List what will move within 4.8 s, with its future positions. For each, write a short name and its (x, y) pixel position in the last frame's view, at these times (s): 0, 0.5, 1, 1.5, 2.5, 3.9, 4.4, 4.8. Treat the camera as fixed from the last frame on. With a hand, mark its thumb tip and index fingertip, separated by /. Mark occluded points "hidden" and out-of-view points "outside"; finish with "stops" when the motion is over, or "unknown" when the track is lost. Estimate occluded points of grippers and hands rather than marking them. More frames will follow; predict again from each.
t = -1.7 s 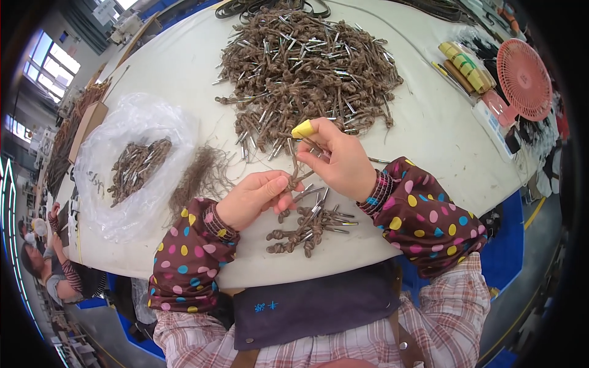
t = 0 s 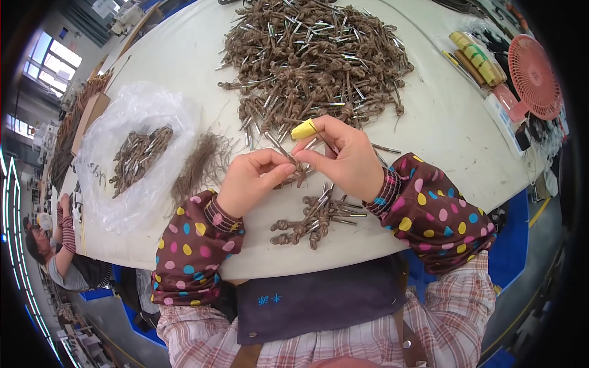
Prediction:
metal thread snips: (328, 143) (326, 131) (326, 145) (311, 155) (316, 165) (330, 131) (336, 125) (310, 161)
knotted brown cord with metal tips: (298, 169) (303, 171) (292, 167) (283, 168) (286, 170) (293, 178) (278, 171) (281, 171)
left hand: (290, 169)/(290, 168) (293, 167)/(297, 166) (282, 160)/(287, 159) (280, 154)/(281, 151) (284, 159)/(284, 157) (288, 167)/(293, 168) (275, 152)/(279, 154) (281, 157)/(282, 154)
right hand: (302, 157)/(300, 132) (303, 152)/(298, 128) (307, 158)/(303, 120) (301, 164)/(316, 153) (299, 172)/(315, 163) (303, 154)/(298, 136) (313, 138)/(324, 110) (298, 171)/(312, 157)

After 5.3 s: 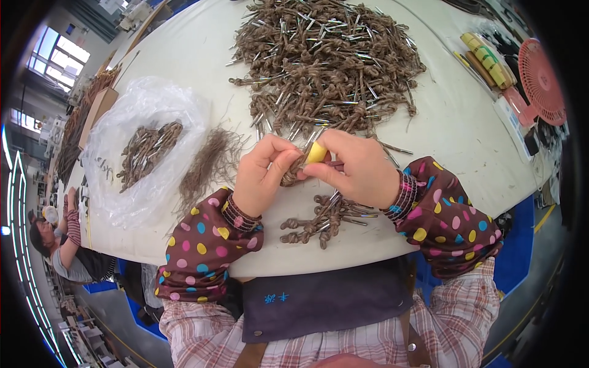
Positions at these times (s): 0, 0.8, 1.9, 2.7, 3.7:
metal thread snips: (327, 163) (332, 175) (362, 119) (349, 128) (342, 138)
knotted brown cord with metal tips: (293, 172) (301, 183) (313, 186) stops
knotted brown cord with metal tips: hidden hidden hidden (340, 131) (320, 142)
left hand: (293, 152)/(293, 153) (297, 149)/(297, 138) (317, 168)/(313, 155) (249, 126)/(239, 121) (298, 158)/(294, 143)
right hand: (309, 176)/(321, 157) (331, 180)/(322, 170) (346, 128)/(353, 115) (340, 136)/(338, 113) (325, 148)/(326, 129)

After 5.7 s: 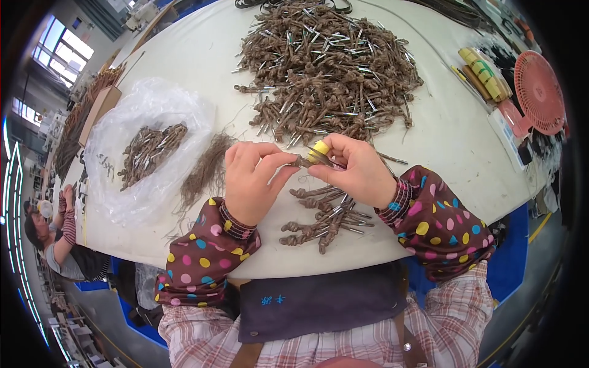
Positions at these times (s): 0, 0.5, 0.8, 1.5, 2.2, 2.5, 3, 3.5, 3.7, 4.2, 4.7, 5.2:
metal thread snips: (326, 160) (331, 154) (339, 145) (329, 160) (320, 154) (297, 156) (294, 160) (315, 151) (323, 151) (324, 154) (291, 162) (291, 164)
knotted brown cord with metal tips: (307, 162) (305, 156) (306, 157) (304, 155) (297, 157) (291, 159) (292, 162) (290, 142) (296, 149) (298, 163) (287, 163) (291, 162)
left hand: (289, 168)/(289, 154) (289, 165)/(289, 162) (289, 188)/(288, 182) (277, 160)/(283, 141) (276, 155)/(272, 151) (279, 158)/(277, 153) (281, 158)/(280, 157) (275, 150)/(272, 139) (275, 155)/(276, 137) (276, 154)/(275, 151) (278, 159)/(275, 157) (282, 162)/(277, 160)
right hand: (312, 172)/(318, 159) (312, 166)/(317, 155) (318, 152)/(325, 141) (318, 165)/(322, 146) (308, 166)/(321, 134) (302, 166)/(317, 153) (314, 162)/(318, 159) (311, 158)/(312, 138) (311, 161)/(311, 155) (312, 164)/(320, 145) (300, 172)/(313, 157) (301, 169)/(310, 156)

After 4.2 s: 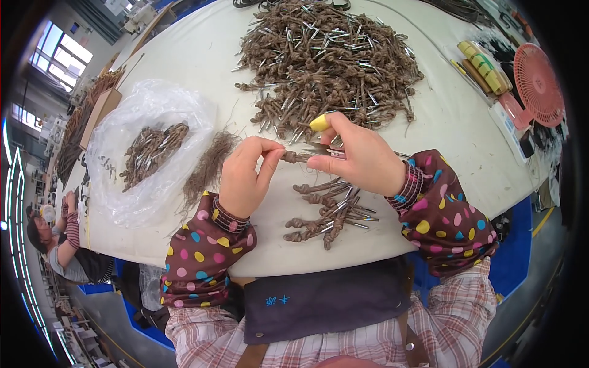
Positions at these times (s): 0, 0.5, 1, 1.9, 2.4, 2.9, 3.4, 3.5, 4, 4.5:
metal thread snips: (326, 149) (292, 157) (293, 159) (325, 147) (320, 162) (321, 153) (328, 145) (330, 146) (324, 149) (323, 164)
knotted brown cord with metal tips: (300, 158) (289, 159) (293, 158) (300, 156) (307, 187) (303, 180) (304, 177) (305, 180) (288, 160) (292, 162)
left hand: (277, 151)/(276, 147) (280, 155)/(277, 154) (284, 158)/(279, 156) (278, 153)/(273, 154) (280, 150)/(277, 142) (300, 182)/(299, 175) (291, 172)/(292, 175) (292, 175)/(295, 177) (283, 160)/(287, 158) (287, 163)/(290, 159)
right hand: (313, 159)/(321, 140) (302, 167)/(314, 152) (303, 164)/(312, 151) (311, 161)/(324, 139) (315, 185)/(315, 177) (310, 172)/(316, 157) (310, 162)/(313, 150) (312, 168)/(312, 154) (316, 159)/(326, 147) (305, 171)/(322, 164)

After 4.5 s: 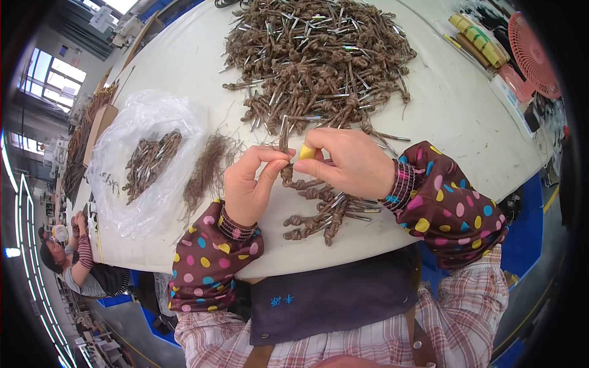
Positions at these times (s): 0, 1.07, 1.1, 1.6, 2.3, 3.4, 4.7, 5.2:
metal thread snips: (318, 158) (329, 115) (329, 115) (325, 121) (324, 122) (316, 165) (332, 114) (338, 117)
knotted brown cord with metal tips: (285, 158) (303, 159) (303, 159) (305, 169) (298, 166) (291, 167) (295, 123) (306, 125)
left hand: (281, 160)/(283, 156) (251, 137)/(252, 127) (251, 137)/(250, 124) (289, 178)/(301, 163) (286, 166)/(291, 164) (285, 160)/(283, 158) (318, 165)/(312, 139) (233, 149)/(232, 153)
right hand: (299, 167)/(317, 158) (306, 138)/(308, 127) (306, 138)/(308, 126) (305, 144)/(304, 130) (304, 142)/(300, 116) (302, 170)/(317, 157) (319, 129)/(310, 103) (321, 130)/(315, 104)

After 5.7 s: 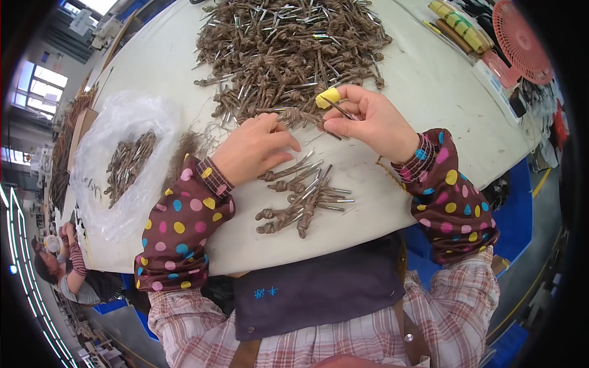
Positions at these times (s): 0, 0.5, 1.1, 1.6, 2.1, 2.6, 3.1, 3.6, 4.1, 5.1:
metal thread snips: (341, 111) (335, 116) (331, 137) (343, 127) (292, 113) (293, 122) (272, 132) (273, 131) (298, 118) (290, 122)
knotted brown cord with metal tips: (304, 117) (303, 121) (292, 185) stops
knotted brown cord with metal tips: hidden hidden hidden (324, 126) (276, 122) (276, 138) (268, 139) (267, 139) (267, 117) (268, 137)
left hand: (286, 155)/(294, 148) (203, 165)/(201, 157) (263, 158)/(270, 147) (227, 144)/(224, 138) (266, 145)/(262, 114) (256, 141)/(251, 136) (253, 138)/(249, 135) (257, 141)/(250, 137) (241, 133)/(232, 115) (243, 138)/(240, 132)
right hand: (327, 124)/(321, 105) (322, 128)/(316, 107) (321, 148)/(320, 123) (345, 135)/(336, 107) (285, 134)/(277, 97) (282, 143)/(279, 113) (278, 145)/(292, 127) (282, 140)/(292, 121) (281, 135)/(281, 122) (281, 142)/(282, 146)

